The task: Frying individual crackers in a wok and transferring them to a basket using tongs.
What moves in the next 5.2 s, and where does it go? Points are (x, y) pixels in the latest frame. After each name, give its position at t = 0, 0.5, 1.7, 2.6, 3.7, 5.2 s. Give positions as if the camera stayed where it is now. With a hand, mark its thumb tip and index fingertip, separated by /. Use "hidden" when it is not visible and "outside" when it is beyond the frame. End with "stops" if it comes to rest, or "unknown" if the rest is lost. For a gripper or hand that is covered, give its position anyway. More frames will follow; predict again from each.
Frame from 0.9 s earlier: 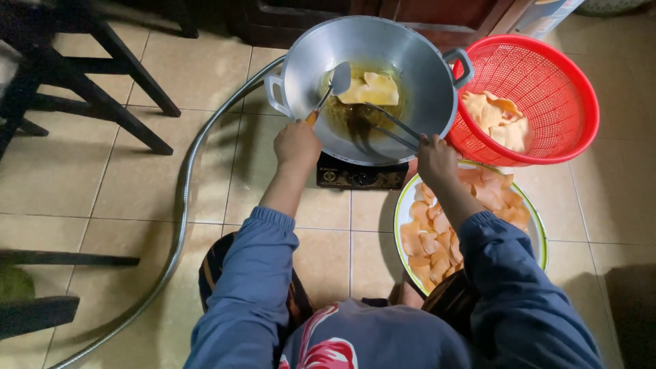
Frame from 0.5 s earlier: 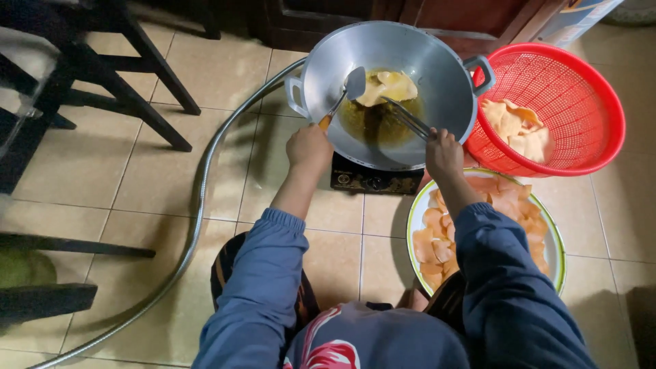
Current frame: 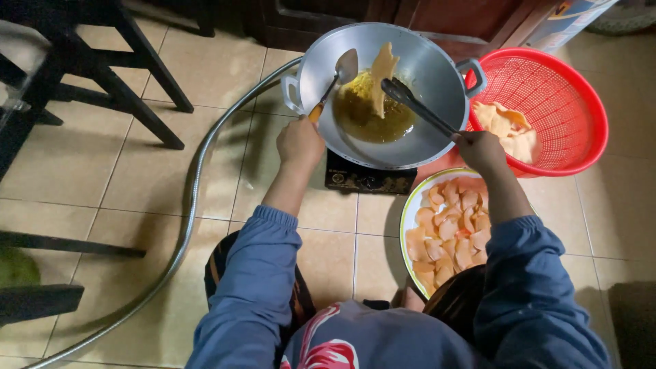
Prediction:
metal spatula with orange handle: (335, 81) (345, 95) (350, 98) (352, 99) (362, 97) (352, 90)
metal tongs with black tips: (420, 109) (433, 127) (427, 127) (451, 143) (443, 136) (467, 117)
large pale yellow cracker: (382, 78) (381, 108) (387, 94) (410, 108) (404, 93) (417, 64)
left hand: (318, 126)/(310, 131) (323, 131)/(316, 140) (328, 132)/(318, 136) (330, 134)/(321, 140) (335, 133)/(326, 135) (324, 130)/(320, 134)
right hand: (454, 138)/(454, 134) (460, 144)/(467, 166) (451, 153)/(452, 151) (475, 172)/(482, 173) (464, 170)/(474, 172) (504, 158)/(504, 161)

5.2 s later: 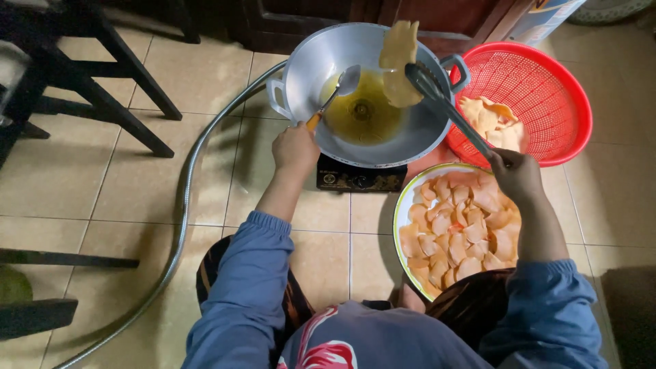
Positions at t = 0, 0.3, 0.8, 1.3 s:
metal spatula with orange handle: (336, 92) (346, 98) (347, 106) (339, 98)
metal tongs with black tips: (451, 114) (431, 112) (415, 118) (425, 126)
large pale yellow cracker: (400, 64) (386, 56) (368, 62) (382, 69)
right hand: (489, 152)/(489, 155) (458, 158)/(466, 158) (441, 161)/(449, 155) (446, 164)/(460, 162)

